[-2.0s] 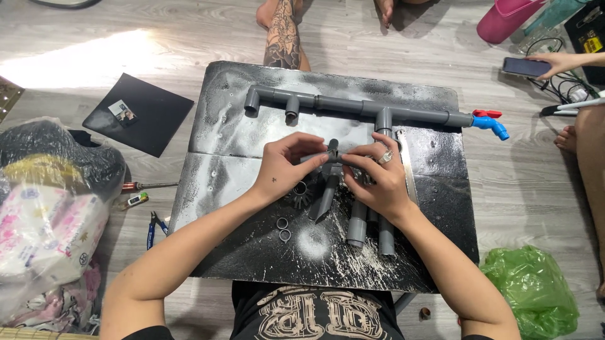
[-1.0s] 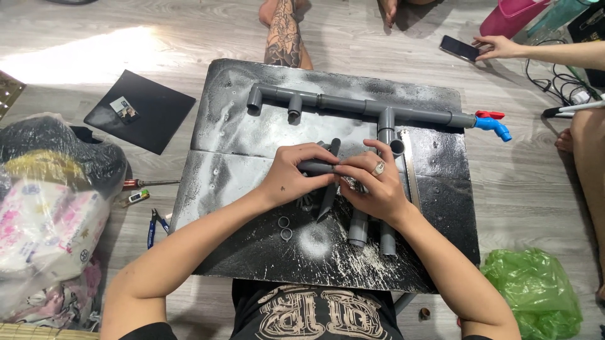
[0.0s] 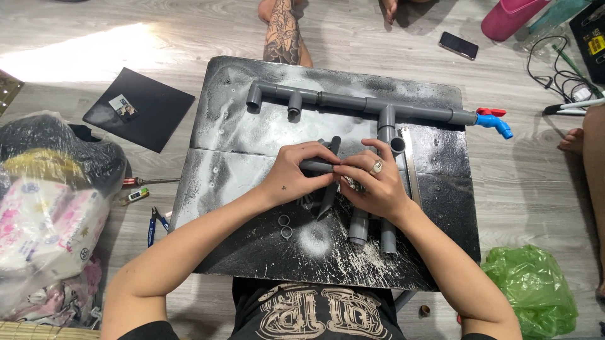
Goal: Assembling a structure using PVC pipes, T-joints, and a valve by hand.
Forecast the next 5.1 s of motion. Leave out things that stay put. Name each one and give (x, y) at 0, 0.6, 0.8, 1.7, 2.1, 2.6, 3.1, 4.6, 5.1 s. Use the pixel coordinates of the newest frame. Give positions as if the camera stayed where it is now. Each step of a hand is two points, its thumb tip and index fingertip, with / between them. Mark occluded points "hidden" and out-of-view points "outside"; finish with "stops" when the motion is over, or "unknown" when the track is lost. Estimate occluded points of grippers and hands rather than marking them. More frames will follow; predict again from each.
grey PVC pipe with splayed, slit end: (348, 171) (347, 171) (347, 172) (347, 172) (347, 162) stops
left hand: (336, 175)/(338, 163) (338, 175)/(339, 163) (339, 175)/(340, 163) (337, 173)/(338, 161) (334, 168)/(333, 153) stops
right hand: (341, 172)/(336, 170) (342, 172)/(336, 169) (341, 172)/(335, 169) (339, 172)/(337, 161) (339, 165)/(355, 134) (344, 166)/(355, 132) (347, 166)/(355, 134) (351, 162)/(355, 130) (353, 165)/(354, 137)

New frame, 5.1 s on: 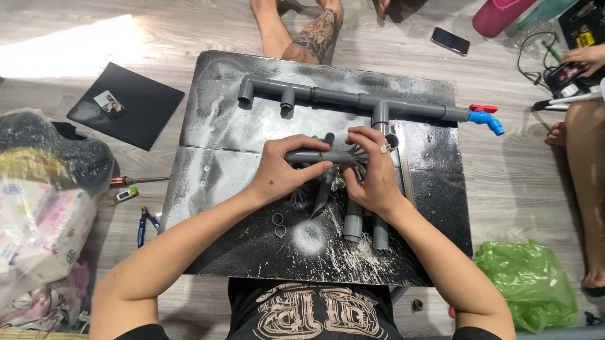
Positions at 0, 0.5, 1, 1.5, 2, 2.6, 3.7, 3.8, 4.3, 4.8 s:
left hand: (329, 166)/(329, 148) (329, 167)/(330, 152) (328, 165)/(326, 150) (324, 161)/(334, 143) (324, 160)/(323, 141) (326, 163)/(319, 152) (328, 167)/(330, 161) (328, 167)/(329, 161) (324, 159)/(324, 149) (324, 151)/(322, 141)
right hand: (347, 161)/(349, 133) (341, 163)/(344, 137) (339, 162)/(342, 150) (338, 159)/(338, 151) (338, 160)/(343, 150) (339, 160)/(344, 150) (333, 165)/(333, 154) (333, 164)/(334, 154) (339, 160)/(340, 148) (340, 157)/(342, 143)

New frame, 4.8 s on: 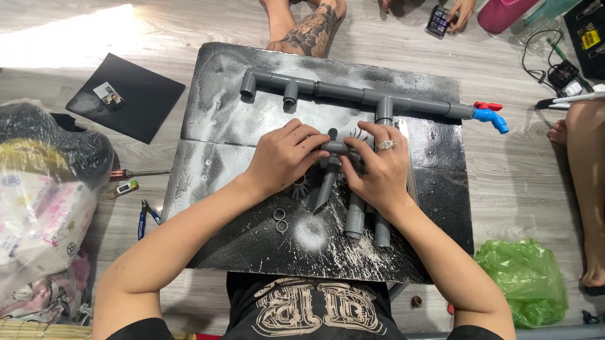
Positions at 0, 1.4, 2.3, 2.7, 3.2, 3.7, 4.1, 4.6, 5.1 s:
grey PVC pipe with splayed, slit end: (344, 148) (340, 156) (345, 163) (345, 164) (346, 156) stops
short grey PVC pipe: (313, 147) (307, 167) hidden hidden hidden hidden hidden hidden hidden
left hand: (328, 148)/(326, 137) (327, 163)/(331, 163) (325, 148)/(339, 141) (327, 148)/(337, 144) (334, 150)/(335, 148) (330, 155)/(329, 146) (327, 156)/(328, 145) (323, 156)/(326, 145) (330, 152)/(335, 143)
right hand: (344, 154)/(347, 140) (336, 160)/(339, 145) (336, 168)/(345, 152) (341, 167)/(356, 168) (338, 162)/(339, 153) (349, 155)/(338, 165) (349, 155)/(336, 164) (347, 156)/(336, 163) (341, 155)/(337, 156)

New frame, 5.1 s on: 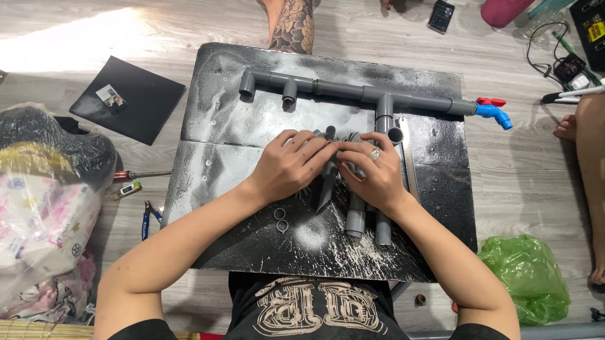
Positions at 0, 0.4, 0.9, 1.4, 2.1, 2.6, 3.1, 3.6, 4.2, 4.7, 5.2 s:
grey PVC pipe with splayed, slit end: (344, 154) (343, 154) (340, 152) (340, 153) (340, 152) (340, 153) (341, 155) (344, 154) (358, 153) (359, 159) (356, 168)
short grey PVC pipe: hidden (286, 120) (301, 122) (312, 126) stops
grey PVC T-joint: (312, 145) (312, 145) (312, 145) (312, 145) (312, 145) (309, 149) (307, 151) (315, 136) (334, 155) (331, 158) (331, 167)
left hand: (330, 152)/(335, 142) (291, 126)/(299, 109) (291, 132)/(307, 108) (307, 142)/(310, 132) (314, 147)/(309, 133) (322, 157)/(306, 139) (320, 166)/(306, 139) (327, 151)/(321, 119) (323, 159)/(342, 138) (324, 160)/(344, 138) (329, 169)/(349, 147)
right hand: (342, 155)/(337, 155) (342, 154)/(343, 151) (341, 157)/(338, 158) (341, 159)/(338, 159) (340, 160)/(337, 160) (338, 159)/(336, 159) (342, 155)/(338, 156) (345, 153)/(341, 147) (350, 154)/(348, 155) (346, 156)/(346, 156) (336, 166)/(339, 167)

